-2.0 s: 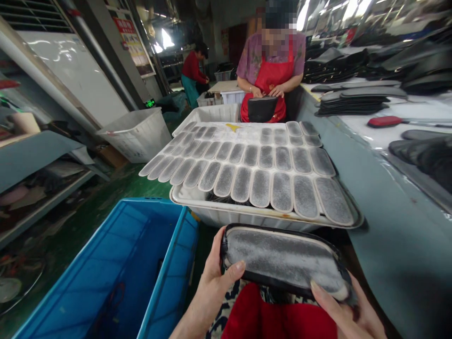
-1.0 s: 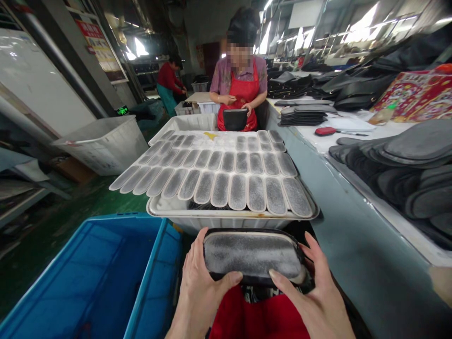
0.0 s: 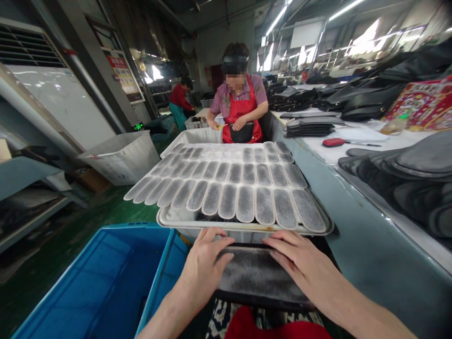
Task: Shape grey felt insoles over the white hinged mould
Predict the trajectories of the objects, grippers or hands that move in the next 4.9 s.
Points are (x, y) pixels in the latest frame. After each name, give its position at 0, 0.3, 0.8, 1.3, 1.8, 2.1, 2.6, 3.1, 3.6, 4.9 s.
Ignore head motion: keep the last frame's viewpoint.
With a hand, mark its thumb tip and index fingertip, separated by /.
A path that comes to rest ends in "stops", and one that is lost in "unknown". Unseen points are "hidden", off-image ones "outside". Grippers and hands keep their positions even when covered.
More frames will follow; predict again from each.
black bag with grey oval base: (260, 275) (261, 275) (260, 277) (259, 279) (262, 285) (262, 285) (266, 286) (262, 286) (262, 287) (260, 282)
left hand: (229, 256)/(237, 244) (229, 242)/(243, 247) (235, 251)/(239, 250) (246, 245)/(239, 257) (254, 254)/(254, 261) (253, 255)/(253, 263) (255, 254)/(253, 264) (272, 261)/(268, 271) (270, 258)/(263, 267) (229, 246)/(228, 260)
right hand: (273, 253)/(261, 246) (267, 246)/(257, 250) (268, 255)/(256, 250) (269, 260)/(258, 254) (276, 257)/(261, 264) (262, 248)/(283, 257) (272, 254)/(291, 272) (276, 245)/(291, 268) (281, 253)/(303, 264) (230, 245)/(244, 261)

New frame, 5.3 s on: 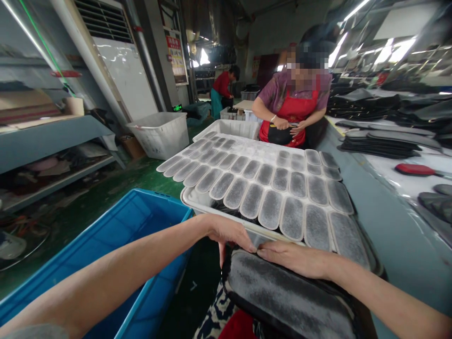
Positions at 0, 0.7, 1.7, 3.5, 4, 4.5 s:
black bag with grey oval base: (290, 297) (290, 292) (288, 293) (305, 305) (287, 291) (289, 291)
left hand: (258, 256)/(251, 260) (256, 243)/(250, 255) (250, 252)/(250, 254) (287, 333)/(302, 270) outside/(315, 273) outside/(319, 277)
right hand: (258, 252)/(267, 271) (251, 240)/(246, 256) (246, 245)/(240, 253) unknown

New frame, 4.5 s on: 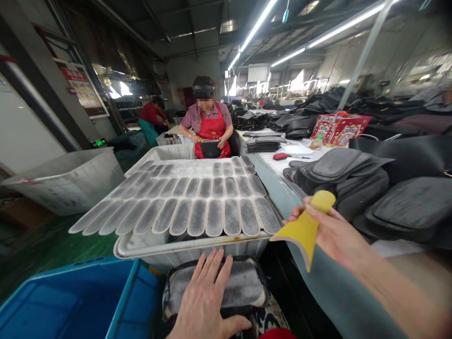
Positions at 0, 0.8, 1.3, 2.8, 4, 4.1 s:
black bag with grey oval base: (215, 286) (223, 277) (223, 280) (244, 318) (216, 283) (216, 281)
yellow plastic scraper: (305, 229) (254, 240) (260, 249) (283, 293) (275, 310) (274, 306)
left hand: (236, 324)/(231, 259) (207, 276)/(231, 250) (238, 302)/(232, 247) (246, 294)/(231, 318) (241, 315)/(235, 252) (241, 312)/(234, 251)
right hand: (303, 204)/(301, 204) (249, 208)/(251, 223) (258, 218)/(259, 233) (305, 310)/(310, 249) (284, 325)/(273, 285) (283, 323)/(272, 284)

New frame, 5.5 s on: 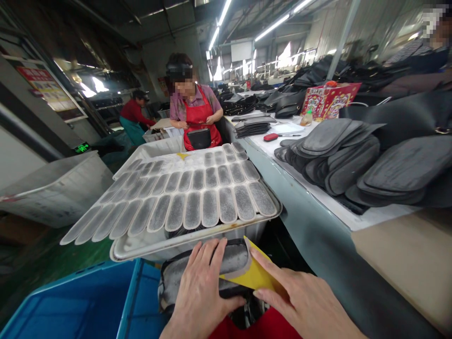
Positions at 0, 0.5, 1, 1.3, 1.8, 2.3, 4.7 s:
yellow plastic scraper: (260, 272) (278, 239) (269, 258) (270, 254) (269, 253) (275, 255) (179, 218)
left hand: (235, 293)/(226, 239) (245, 287)/(222, 241) (247, 280)/(230, 243) (243, 272)/(228, 240) (249, 280)/(225, 237) (249, 282)/(228, 239) unknown
right hand: (262, 284)/(254, 250) (276, 249)/(269, 246) (258, 262)/(253, 255) (253, 277)/(253, 250) (253, 263)/(253, 248) (254, 263)/(253, 250) (164, 201)/(177, 204)

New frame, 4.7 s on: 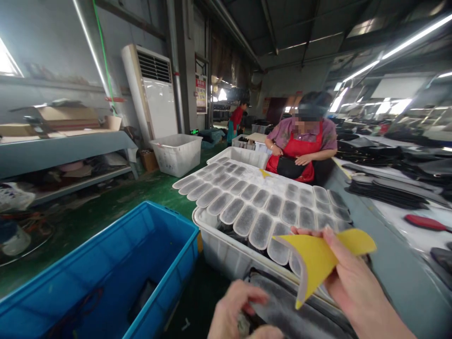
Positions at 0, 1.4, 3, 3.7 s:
black bag with grey oval base: hidden (285, 310) (304, 331) (307, 335)
yellow plastic scraper: (321, 256) (247, 241) (239, 328) (237, 298)
right hand: (317, 232)/(314, 238) (233, 231)/(240, 246) outside (201, 321)/(207, 333)

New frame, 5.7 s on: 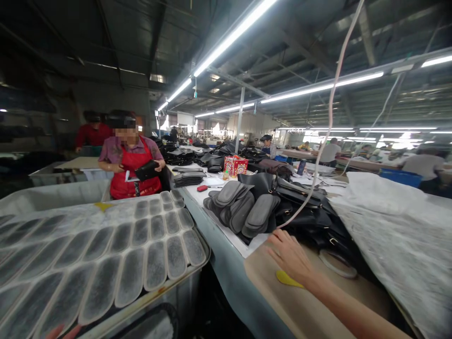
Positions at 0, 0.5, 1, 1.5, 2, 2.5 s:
black oval panel with grey backing: (260, 211) (260, 209) (257, 185) outside outside outside
right hand: (267, 247)/(269, 244) (257, 209)/(260, 206) (265, 184)/(265, 188) (161, 293)/(165, 304) (163, 310)/(168, 303) (161, 315)/(168, 313)

